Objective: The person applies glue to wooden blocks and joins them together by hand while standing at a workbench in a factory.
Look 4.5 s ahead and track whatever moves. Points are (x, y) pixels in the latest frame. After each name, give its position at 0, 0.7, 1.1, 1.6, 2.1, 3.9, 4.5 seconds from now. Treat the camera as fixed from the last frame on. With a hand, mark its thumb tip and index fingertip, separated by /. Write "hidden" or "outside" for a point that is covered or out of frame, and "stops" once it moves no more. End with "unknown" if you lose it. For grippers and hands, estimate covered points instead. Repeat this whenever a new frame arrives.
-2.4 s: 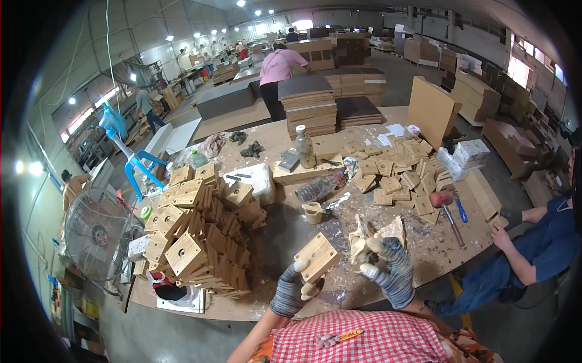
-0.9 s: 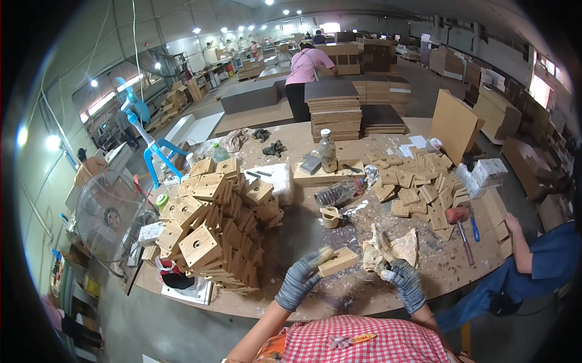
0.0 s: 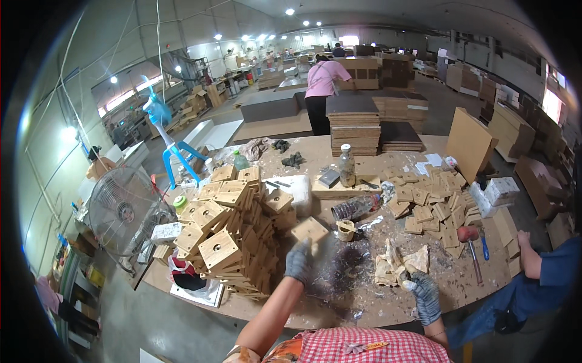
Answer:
square wooden block with holes: (310, 232) (276, 200) stops
square wooden block with holes: hidden hidden hidden hidden hidden (320, 273) (335, 285)
small wadded rag: (406, 279) (412, 284) (411, 282) (419, 277) hidden (352, 300) (369, 280)
left hand: (307, 239)/(308, 237) (277, 200)/(281, 200) (277, 205)/(282, 205) (327, 268)/(327, 270) (310, 294)/(308, 290) (317, 281)/(322, 277) (337, 290)/(337, 286)
right hand: (406, 285)/(409, 269) (416, 292)/(419, 278) (425, 286)/(417, 276) (426, 277)/(423, 272) (453, 241)/(442, 245) (358, 302)/(341, 298) (380, 280)/(373, 269)

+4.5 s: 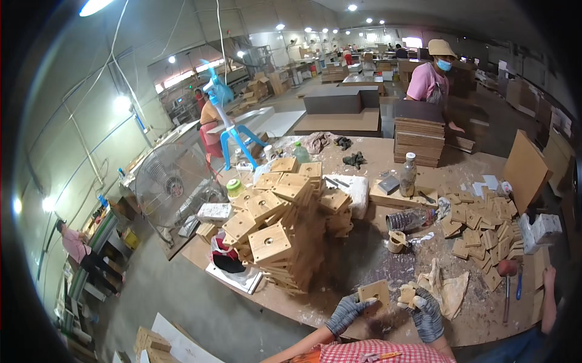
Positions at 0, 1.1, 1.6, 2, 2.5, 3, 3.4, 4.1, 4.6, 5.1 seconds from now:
square wooden block with holes: (374, 294) (379, 293) (379, 294) (375, 285) (377, 287) (377, 285) (374, 287) (384, 287) stops
small wadded rag: (407, 296) (397, 282) (406, 280) (397, 299) (402, 292) (403, 292) (412, 287) (387, 307) (422, 291) (425, 290)
left hand: (374, 299)/(375, 296) (380, 305)/(375, 293) (377, 298)/(379, 294) (370, 288)/(374, 281) (369, 282)/(377, 285) (367, 283)/(377, 283) (363, 283)/(372, 283) (378, 291)/(380, 290) (374, 289)/(381, 287) (374, 289)/(382, 286)
right hand: (417, 299)/(413, 286) (393, 294)/(400, 277) (403, 293)/(409, 278) (397, 312)/(403, 295) (399, 305)/(408, 288) (395, 306)/(403, 290) (423, 290)/(413, 279) (386, 315)/(392, 301) (411, 299)/(419, 292) (409, 303)/(422, 290)

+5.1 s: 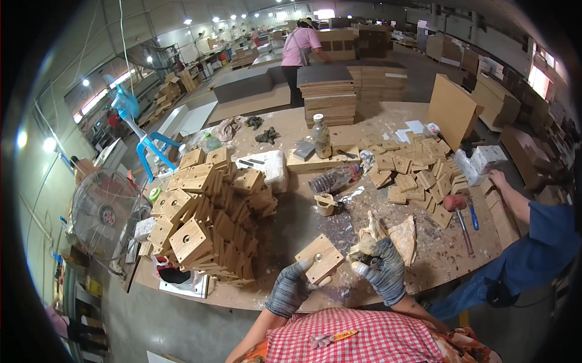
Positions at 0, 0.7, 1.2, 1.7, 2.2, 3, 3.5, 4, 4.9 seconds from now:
square wooden block with holes: (319, 258) (315, 275) stops
small wadded rag: (366, 248) (342, 271) (313, 269) (317, 273) (318, 272) (317, 272) (318, 271) (313, 270) (312, 266)
flat wooden glue stick: (325, 201) (325, 201) (325, 201) (326, 202) (328, 196) (325, 202) (328, 202) (331, 206) (328, 267)
left hand: (310, 261)/(320, 255) (315, 280)/(302, 269) (318, 278)/(309, 263) (323, 280)/(312, 262) (325, 277)/(315, 262) (325, 279)/(316, 263) (324, 280)/(315, 261) (320, 278)/(307, 261) (322, 273)/(311, 257)
right hand: (353, 265)/(363, 249) (350, 269)/(344, 264) (321, 270)/(316, 265) (339, 204)/(338, 196) (331, 197)/(335, 194) (327, 200)/(331, 199) (330, 203)/(333, 199) (340, 206)/(336, 207) (341, 272)/(341, 267)

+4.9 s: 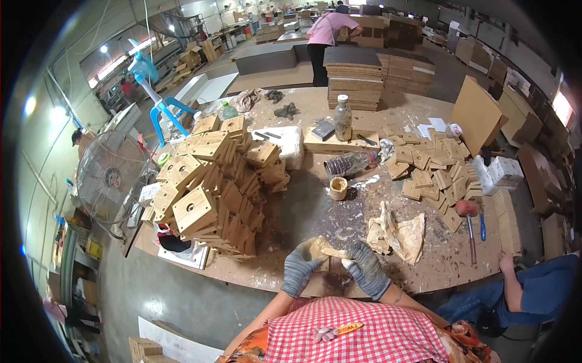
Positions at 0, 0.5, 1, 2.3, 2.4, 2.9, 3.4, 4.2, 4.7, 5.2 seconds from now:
small wadded rag: (317, 249) (319, 253) (319, 256) (311, 260) (307, 263) (310, 253) (337, 261) (357, 259) stops
flat wooden glue stick: (336, 253) (333, 254) (331, 254) (349, 182) (343, 184) (338, 184) stops
left hand: (327, 257)/(317, 240) (325, 262)/(316, 242) (325, 265)/(317, 249) (316, 271)/(305, 254) (313, 272)/(302, 255) (315, 263)/(303, 246) (341, 271)/(334, 252) (321, 269)/(315, 244) (323, 276)/(309, 249) (319, 268)/(312, 257)
right hand: (347, 260)/(347, 254) (346, 264)/(344, 256) (342, 263)/(343, 257) (352, 182)/(352, 181) (347, 183)/(349, 181) (322, 251)/(313, 246) (344, 263)/(340, 254) (368, 254)/(360, 251) stops

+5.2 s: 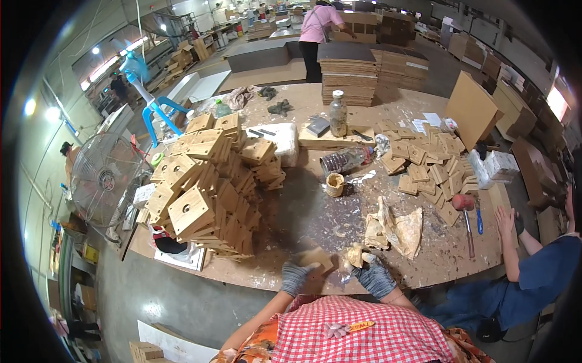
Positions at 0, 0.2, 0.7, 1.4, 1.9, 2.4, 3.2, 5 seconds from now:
square wooden block with holes: (316, 263) (319, 252) (324, 252) (323, 244) (326, 233) (340, 234) (325, 242) (356, 256)
small wadded rag: (354, 256) (359, 250) (347, 238) (346, 247) (349, 264) (348, 258) (342, 234) hidden
large stained cloth: (395, 229) (395, 229) (395, 229) (395, 229) (395, 229) (395, 229) (395, 229) (365, 233)
left hand: (318, 265)/(310, 254) (318, 254)/(313, 245) (321, 244)/(323, 243) (322, 236)/(324, 237) (323, 229)/(322, 226) (333, 233)/(330, 229) (314, 245)/(317, 240) (347, 254)/(345, 248)
right hand: (366, 253)/(356, 250) (371, 251)/(360, 241) (350, 253)/(351, 230) (351, 263)/(351, 242) (353, 279)/(353, 259) (350, 274)/(350, 256) (338, 249)/(341, 238) (363, 242)/(363, 237)

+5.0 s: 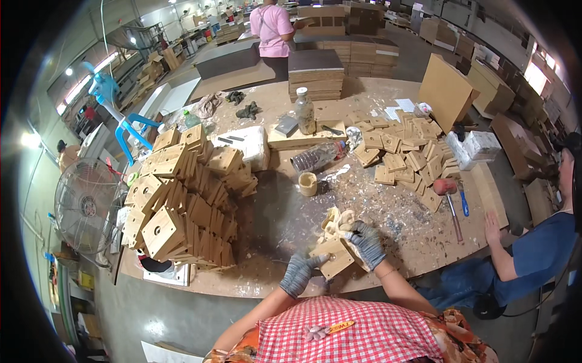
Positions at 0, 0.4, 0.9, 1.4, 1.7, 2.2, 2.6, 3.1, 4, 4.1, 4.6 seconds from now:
square wooden block with holes: (332, 257) (326, 256) (328, 256) (302, 252) (301, 254) (293, 255) (308, 254) (313, 252) (321, 254) (319, 254) (311, 246)
large stained cloth: (342, 231) (338, 233) (346, 244) (366, 232) (365, 234) (353, 235) (357, 234) (355, 236) (352, 241) (352, 242) (357, 238)
left hand: (325, 254)/(324, 248) (321, 253)/(321, 247) (323, 253)/(325, 254) (296, 254)/(300, 246) (297, 260)/(298, 245) (289, 262)/(289, 248) (305, 257)/(307, 245) (312, 256)/(314, 245) (315, 259)/(314, 251) (313, 256)/(316, 250) (311, 257)/(310, 248)
right hand: (341, 240)/(341, 234) (336, 246)/(335, 230) (343, 238)/(342, 231) (339, 242)/(340, 227) (324, 250)/(325, 237) (357, 235)/(350, 232) (368, 227)/(358, 224) (345, 255)/(346, 238) (338, 262)/(333, 234) (339, 260)/(331, 234) (333, 252)/(328, 231)

